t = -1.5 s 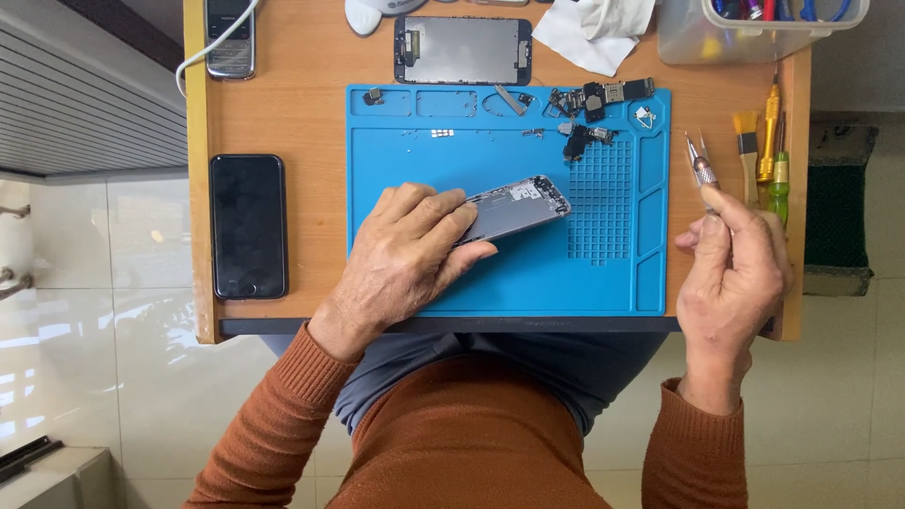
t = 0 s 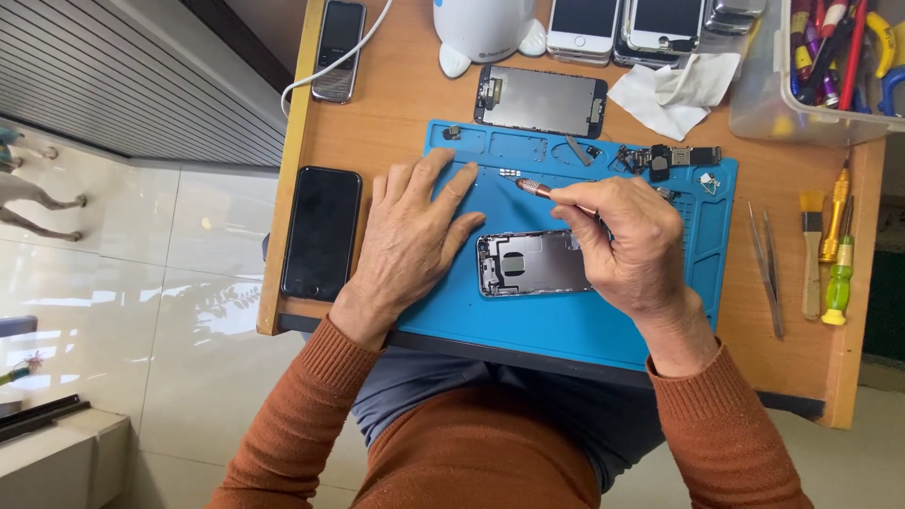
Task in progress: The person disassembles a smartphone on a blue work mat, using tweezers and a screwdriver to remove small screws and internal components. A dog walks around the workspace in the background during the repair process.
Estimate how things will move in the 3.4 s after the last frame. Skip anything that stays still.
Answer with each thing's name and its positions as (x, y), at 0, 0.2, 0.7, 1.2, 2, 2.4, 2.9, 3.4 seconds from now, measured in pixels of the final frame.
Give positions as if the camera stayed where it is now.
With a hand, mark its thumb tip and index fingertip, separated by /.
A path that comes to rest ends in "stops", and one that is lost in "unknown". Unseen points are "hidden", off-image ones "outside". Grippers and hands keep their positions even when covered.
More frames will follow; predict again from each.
rose-gold precision screwdriver: (542, 191) (534, 189) (528, 187) (527, 186) (534, 185) (558, 183) (570, 180) (566, 182)
left hand: (483, 211)/(473, 169) (473, 211)/(468, 180) (469, 208)/(469, 176) (452, 194)/(455, 179) (445, 188)/(452, 181) (427, 131)/(443, 134) (457, 147)/(468, 154) (492, 165)/(498, 176)
right hand: (562, 201)/(554, 200) (556, 196)/(546, 197) (548, 194)/(538, 197) (548, 194)/(536, 199) (555, 192)/(543, 195) (584, 187)/(571, 186) (604, 181)/(589, 186) (604, 184)/(599, 185)

